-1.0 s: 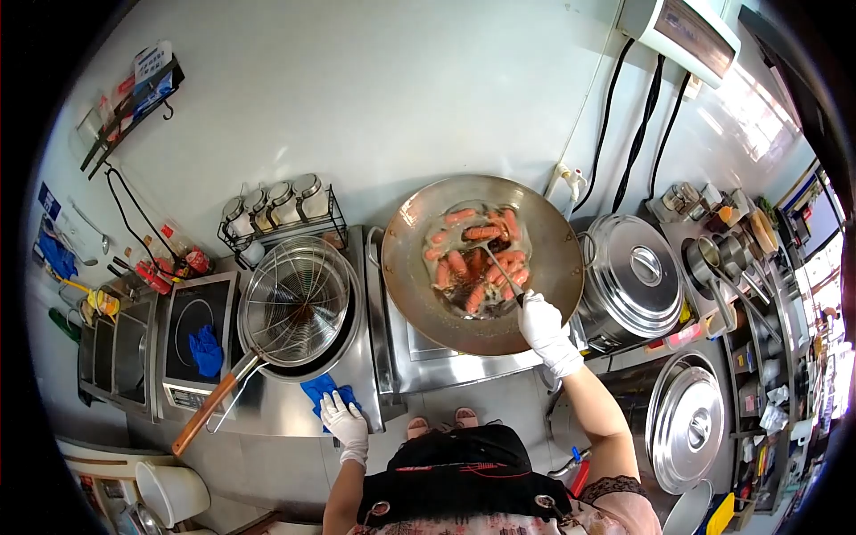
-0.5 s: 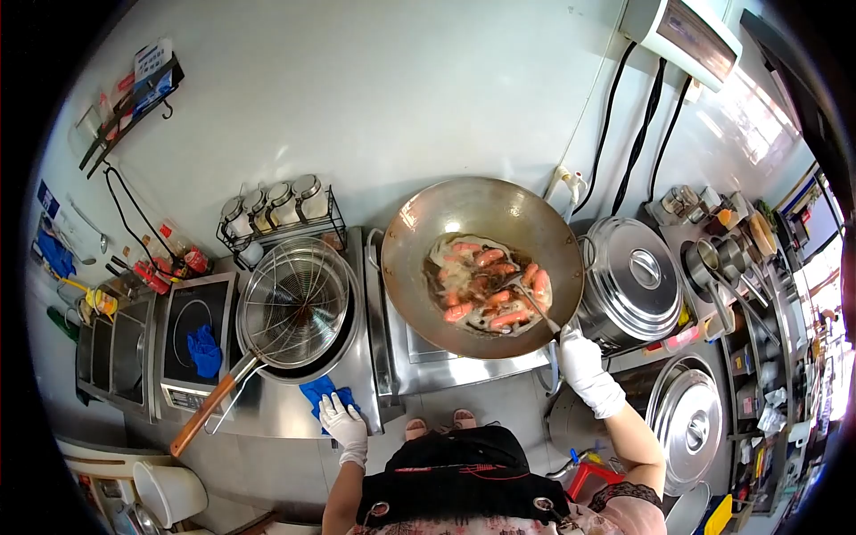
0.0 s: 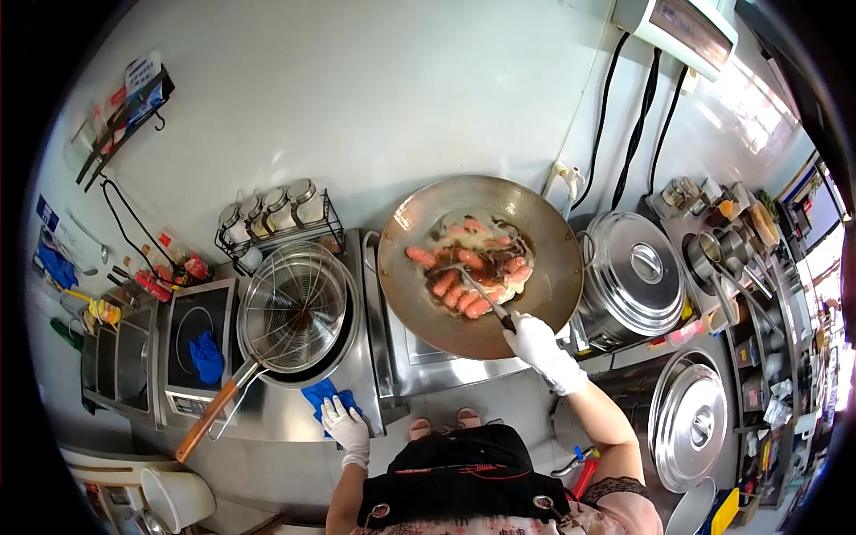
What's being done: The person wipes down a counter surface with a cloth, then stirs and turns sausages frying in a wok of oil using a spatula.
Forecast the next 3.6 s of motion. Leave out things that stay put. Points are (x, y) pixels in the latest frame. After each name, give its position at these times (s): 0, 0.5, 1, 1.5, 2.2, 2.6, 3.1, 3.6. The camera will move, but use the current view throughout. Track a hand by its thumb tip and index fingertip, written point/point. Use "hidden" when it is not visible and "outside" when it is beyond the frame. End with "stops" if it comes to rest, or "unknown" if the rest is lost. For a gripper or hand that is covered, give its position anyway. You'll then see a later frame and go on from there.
long metal spatula: (483, 294) (515, 274) (563, 308) (531, 321) (500, 271) (538, 296) (497, 304) (501, 268)
right hand: (507, 332)/(515, 325) (539, 306)/(546, 299) (595, 355)/(603, 335) (565, 365)/(573, 352) (532, 303)/(534, 302) (567, 319)/(569, 321) (525, 346)/(532, 338) (529, 295)/(531, 300)

